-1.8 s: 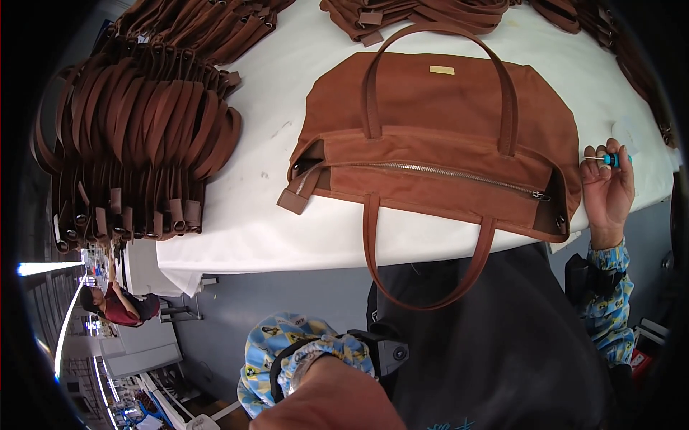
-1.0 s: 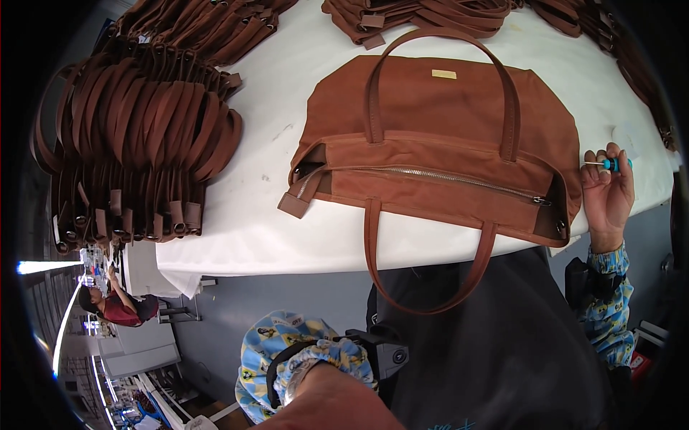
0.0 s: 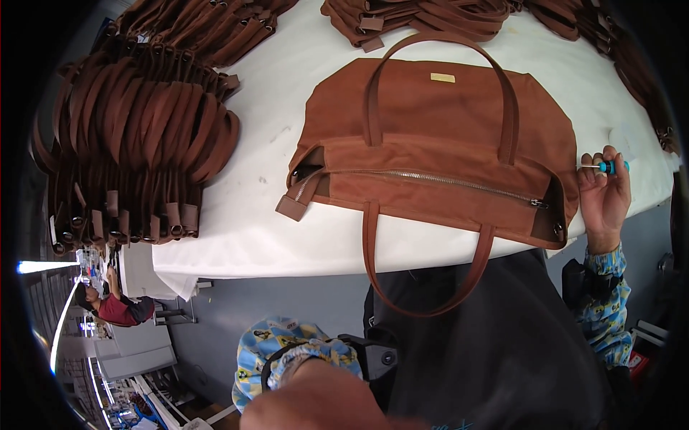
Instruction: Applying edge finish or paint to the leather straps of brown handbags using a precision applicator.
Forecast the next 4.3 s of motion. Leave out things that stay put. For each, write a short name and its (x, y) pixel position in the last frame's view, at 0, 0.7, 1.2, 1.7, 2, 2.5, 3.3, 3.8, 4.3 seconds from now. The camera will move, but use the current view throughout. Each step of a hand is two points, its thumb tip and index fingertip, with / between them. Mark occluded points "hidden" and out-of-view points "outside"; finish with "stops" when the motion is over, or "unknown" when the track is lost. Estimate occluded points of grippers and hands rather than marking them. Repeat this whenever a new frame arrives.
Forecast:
brown handbag with gold plate: (434, 152) (434, 152) (434, 152) (434, 152) (474, 121) (445, 147) hidden (76, 143) (87, 124)
blue-handled applicator awl: (604, 167) (605, 170) (605, 169) (600, 174) (602, 174) (596, 165) (597, 151) (599, 155) (604, 161)
left hand: (434, 350)/(424, 351) (383, 327)/(375, 292) (368, 291)/(381, 301) (325, 124)/(311, 104) (361, 192)/(368, 185) (336, 134)/(309, 133) unknown
right hand: (618, 154)/(608, 160) (619, 157)/(610, 163) (619, 156)/(609, 162) (616, 159)/(607, 165) (617, 162)/(607, 167) (609, 157)/(601, 154) (611, 146)/(606, 143) (610, 150)/(605, 147) (616, 155)/(610, 156)

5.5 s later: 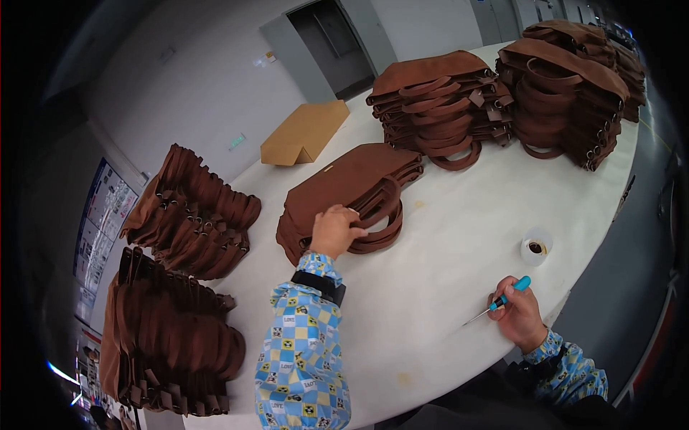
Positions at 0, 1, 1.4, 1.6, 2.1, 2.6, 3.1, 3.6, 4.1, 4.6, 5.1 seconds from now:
brown handbag with gold plate: (350, 188) (384, 399) (381, 362) (386, 360) (398, 361) (393, 345) (396, 340) (395, 343) (398, 337) (420, 325) (428, 311)
blue-handled applicator awl: (501, 301) (528, 309) (479, 315) (478, 319) (494, 329) (489, 308) (495, 303) (494, 305) (492, 309) (556, 261) (562, 253)
left hand: (363, 234)/(357, 221) (310, 405)/(341, 395) (332, 346)/(345, 343) (329, 348)/(337, 341) (365, 391)/(358, 380) (414, 369)/(410, 354) (418, 376)/(405, 364) (420, 381)/(411, 377) (424, 383)/(422, 373) (417, 374)/(413, 371) (415, 372)/(409, 367)
right hand: (508, 286)/(504, 293) (525, 328)/(523, 317) (472, 330)/(472, 321) (470, 331)/(474, 322) (478, 350)/(487, 335) (473, 336)/(483, 314) (474, 331)/(486, 307) (473, 335)/(485, 309) (473, 340)/(485, 314) (561, 271)/(559, 258) (558, 243)/(560, 247)

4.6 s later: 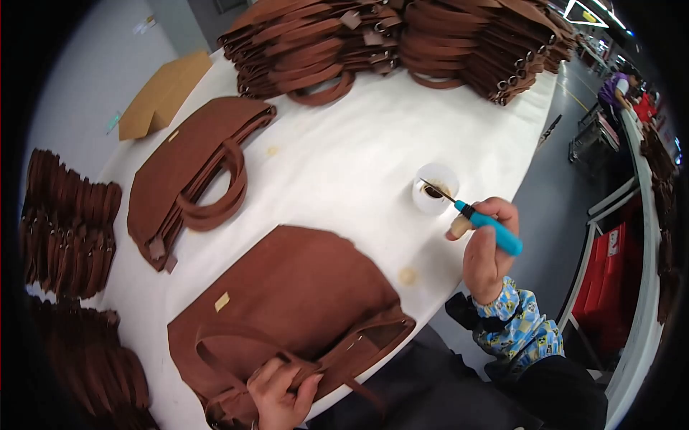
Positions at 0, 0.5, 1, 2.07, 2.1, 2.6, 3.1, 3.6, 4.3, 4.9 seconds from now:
brown handbag with gold plate: (285, 322) (289, 305) (290, 306) (274, 321) (271, 323) (262, 334) (262, 333) (270, 324) (284, 310) (281, 315)
blue-handled applicator awl: (472, 214) (476, 199) (470, 196) (419, 322) (405, 334) (362, 357) (360, 358) (468, 244) (467, 185) (470, 186)
left hand: (312, 372)/(304, 371) (308, 370)/(298, 366) (310, 371)/(298, 371) (318, 361)/(305, 349) (319, 362)/(308, 350) (320, 362)/(310, 349) (319, 361)/(310, 348) (317, 363)/(306, 354) (308, 366)/(294, 360) (308, 370)/(292, 367)
right hand: (481, 229)/(475, 209) (469, 188)/(472, 192) (461, 184)/(467, 190) (456, 307)/(441, 295) (434, 328)/(422, 311) (369, 364)/(370, 340) (366, 365)/(368, 340) (491, 230)/(479, 231) (463, 170)/(467, 180) (468, 173)/(471, 182)

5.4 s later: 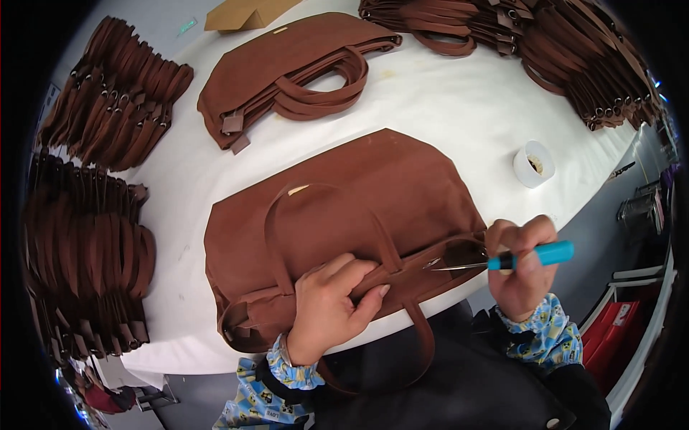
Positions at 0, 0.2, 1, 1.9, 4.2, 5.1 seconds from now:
blue-handled applicator awl: (505, 261) (487, 267) (476, 267) (484, 273) (475, 293) (477, 287)
left hand: (380, 288)/(372, 273) (382, 287)/(375, 271) (386, 287)/(377, 272) (380, 268)/(368, 255) (391, 294)/(372, 257) (389, 292)/(372, 255)
right hand: (529, 256)/(524, 246) (496, 268)/(497, 255) (475, 269)/(482, 258) (494, 267)/(491, 261) (466, 290)/(477, 287) (474, 284)/(477, 281)

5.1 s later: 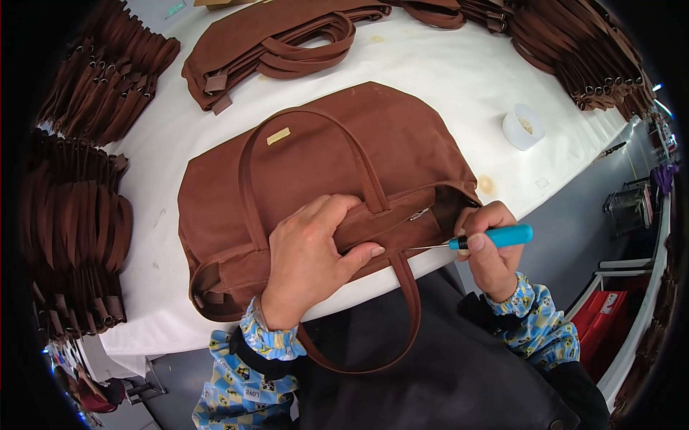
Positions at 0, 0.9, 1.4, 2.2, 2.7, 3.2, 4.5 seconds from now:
brown handbag with gold plate: (325, 196) (324, 196) (323, 199) (327, 195) (327, 195) (326, 195) (345, 177)
blue-handled applicator awl: (470, 241) (450, 264) (445, 240) (469, 259) (467, 254) (464, 255) (554, 142)
left hand: (373, 251)/(354, 208) (374, 249)/(352, 208) (375, 260)/(357, 207) (376, 264)/(354, 207) (376, 259)/(358, 210) (376, 259)/(358, 208) (357, 264)/(338, 220)
right hand: (468, 236)/(470, 236) (424, 271)/(440, 261) (423, 235)/(435, 237) (462, 262)/(467, 255) (461, 256)/(466, 248) (456, 258)/(463, 250) (551, 130)/(552, 138)

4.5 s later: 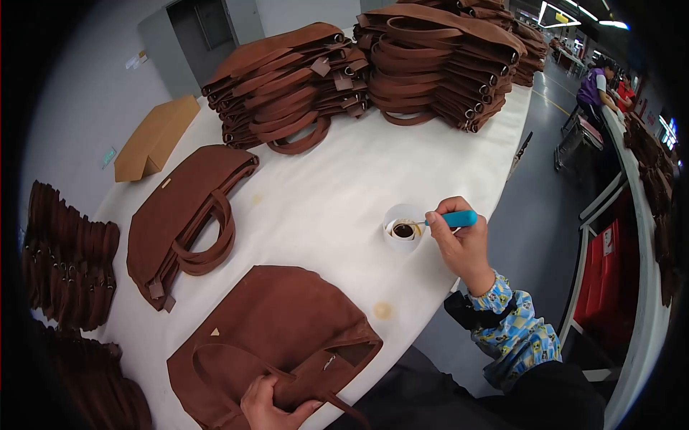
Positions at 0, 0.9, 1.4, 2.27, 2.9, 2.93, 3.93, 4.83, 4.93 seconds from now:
brown handbag with gold plate: (273, 344) (271, 346) (267, 353) (267, 356) stops
blue-handled applicator awl: (439, 220) (437, 224) (385, 369) (380, 367) (391, 353) stops
right hand: (431, 212)/(436, 217) (426, 216)/(434, 220) (385, 368)/(388, 358) (374, 369)/(380, 361) (391, 348)/(392, 342) (391, 349)/(392, 342) (386, 352)/(392, 345) (392, 344)/(395, 338) (390, 345)/(394, 339)

